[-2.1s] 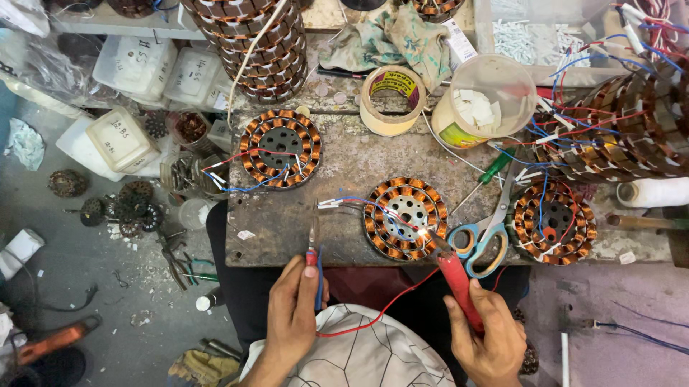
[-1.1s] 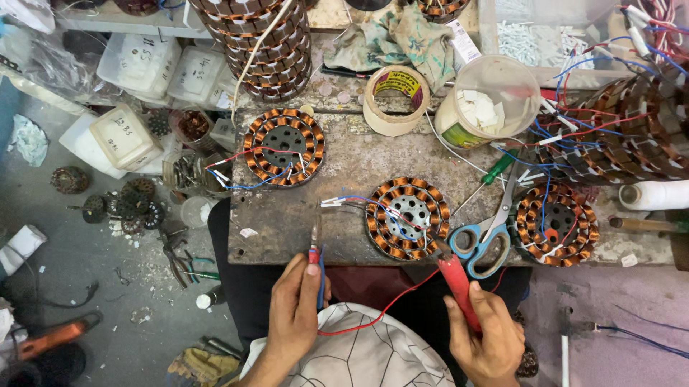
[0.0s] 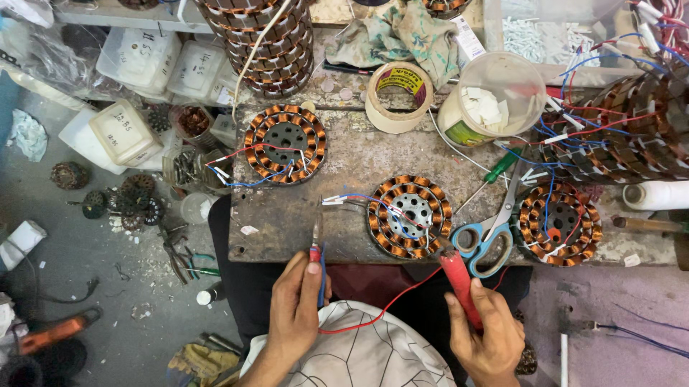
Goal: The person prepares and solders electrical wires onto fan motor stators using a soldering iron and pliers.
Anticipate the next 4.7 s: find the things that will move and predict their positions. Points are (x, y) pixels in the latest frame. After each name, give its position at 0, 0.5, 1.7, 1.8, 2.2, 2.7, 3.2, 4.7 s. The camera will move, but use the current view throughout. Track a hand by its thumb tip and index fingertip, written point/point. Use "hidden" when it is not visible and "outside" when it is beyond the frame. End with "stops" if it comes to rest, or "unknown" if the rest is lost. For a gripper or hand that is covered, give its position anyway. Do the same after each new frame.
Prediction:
red-handled soldering iron: (459, 282) (460, 281) (461, 281) (461, 280) (501, 328) (456, 294) (455, 290) (453, 289)
right hand: (450, 295)/(476, 282) (450, 294)/(477, 283) (450, 294)/(477, 283) (450, 294)/(477, 283) (469, 315)/(514, 319) (445, 303)/(470, 290) stops

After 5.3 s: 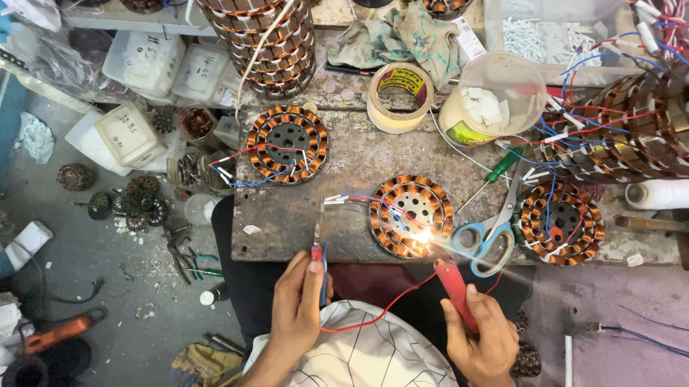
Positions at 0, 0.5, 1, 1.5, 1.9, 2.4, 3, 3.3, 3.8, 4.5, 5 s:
red-handled soldering iron: (454, 289) (455, 291) (464, 299) (453, 307) stops
right hand: (445, 303)/(472, 290) (445, 302)/(470, 290) (451, 310)/(482, 301) (443, 316)/(470, 304) stops

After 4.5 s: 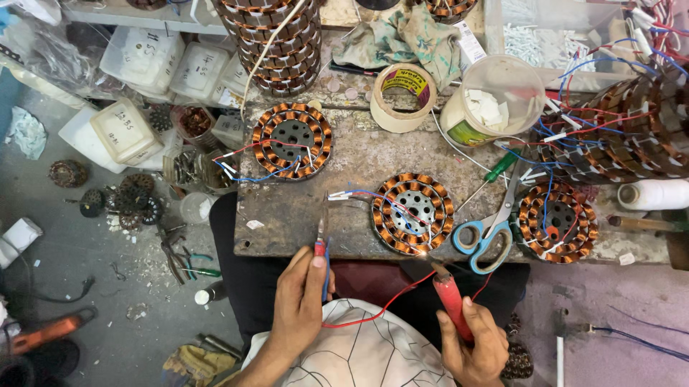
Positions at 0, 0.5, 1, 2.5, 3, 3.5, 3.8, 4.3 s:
red-handled soldering iron: (452, 301) (452, 301) (455, 306) (453, 301) (488, 323) (503, 337) (481, 326) (393, 279)
left hand: (319, 257)/(328, 278) (318, 257)/(326, 279) (318, 256)/(326, 278) (317, 258)/(327, 276) (316, 257)/(330, 274) (316, 273)/(342, 281) (328, 269)/(343, 278) (332, 270)/(334, 282)
right hand: (440, 311)/(468, 300) (442, 311)/(470, 300) (444, 316)/(473, 310) (440, 310)/(469, 302) (463, 328)/(503, 325) (441, 326)/(462, 334) (417, 328)/(449, 330) (380, 303)/(389, 290)

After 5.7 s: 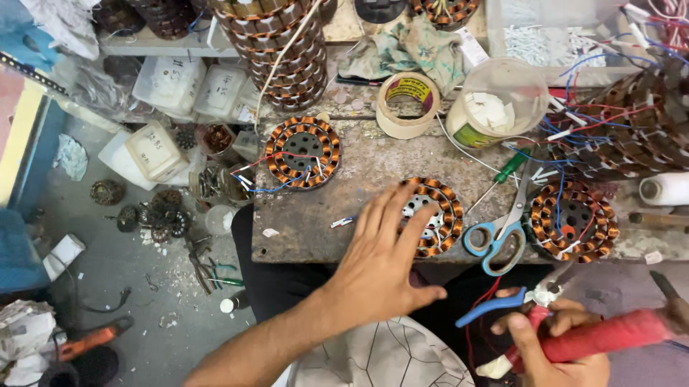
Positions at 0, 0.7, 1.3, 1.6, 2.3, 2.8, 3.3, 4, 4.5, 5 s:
red-handled soldering iron: (603, 336) (538, 291) (534, 277) (533, 276) (588, 338) (622, 384) (624, 370) (580, 306) (427, 286) (516, 279)
red and blue handled pliers: (533, 304) (487, 293) (486, 287) (486, 283) (522, 306) (553, 346) (546, 338) (492, 304) (362, 287) (355, 272)
copper-wound stator with lead wires: (425, 216) (415, 221) (312, 145) (311, 144) (296, 145) stops
copper-wound stator with lead wires: (573, 220) (573, 220) (573, 220) (573, 220) (573, 220) (567, 226) (529, 242) (421, 226) stops
left hand: (440, 294)/(431, 207) (411, 268)/(406, 172) (330, 183)/(285, 111) (328, 181)/(283, 111) (500, 258)/(517, 199) (566, 269)/(613, 184) (552, 301)/(557, 202) (428, 295)/(378, 230) (386, 339)/(364, 312) (353, 293)/(365, 289)
right hand: (517, 317)/(551, 335) (480, 302)/(485, 287) (520, 274)/(503, 259) (509, 273)/(495, 254) (514, 339)/(548, 325) (538, 361)/(584, 359) (540, 344)/(578, 338) (486, 327)/(509, 306) (390, 312)/(406, 302) (454, 302)/(476, 299)

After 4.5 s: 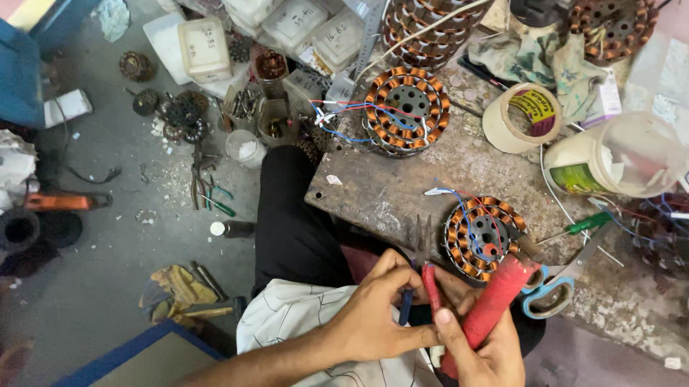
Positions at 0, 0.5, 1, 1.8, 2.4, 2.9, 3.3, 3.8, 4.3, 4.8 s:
red-handled soldering iron: (495, 301) (596, 332) (616, 355) (560, 340) (502, 311) (484, 254) (465, 170) (482, 173) (488, 175) (628, 319)
red and blue handled pliers: (424, 274) (419, 257) (421, 242) (413, 238) (415, 237) (411, 237) (409, 243) (417, 238) stops
left hand: (441, 335)/(419, 299) (413, 277)/(420, 277) (411, 261)/(419, 271) (411, 262)/(417, 262) (414, 261)/(420, 263) (414, 264)/(418, 264) (411, 273)/(413, 265) stops
right hand: (444, 310)/(462, 307) (512, 327)/(531, 332) (522, 352)/(543, 349) (492, 337)/(502, 346) (465, 330)/(470, 315) (470, 272)/(502, 256) (455, 191)/(480, 182) (466, 194)/(484, 191) (467, 195)/(489, 191) (574, 319)/(610, 297)

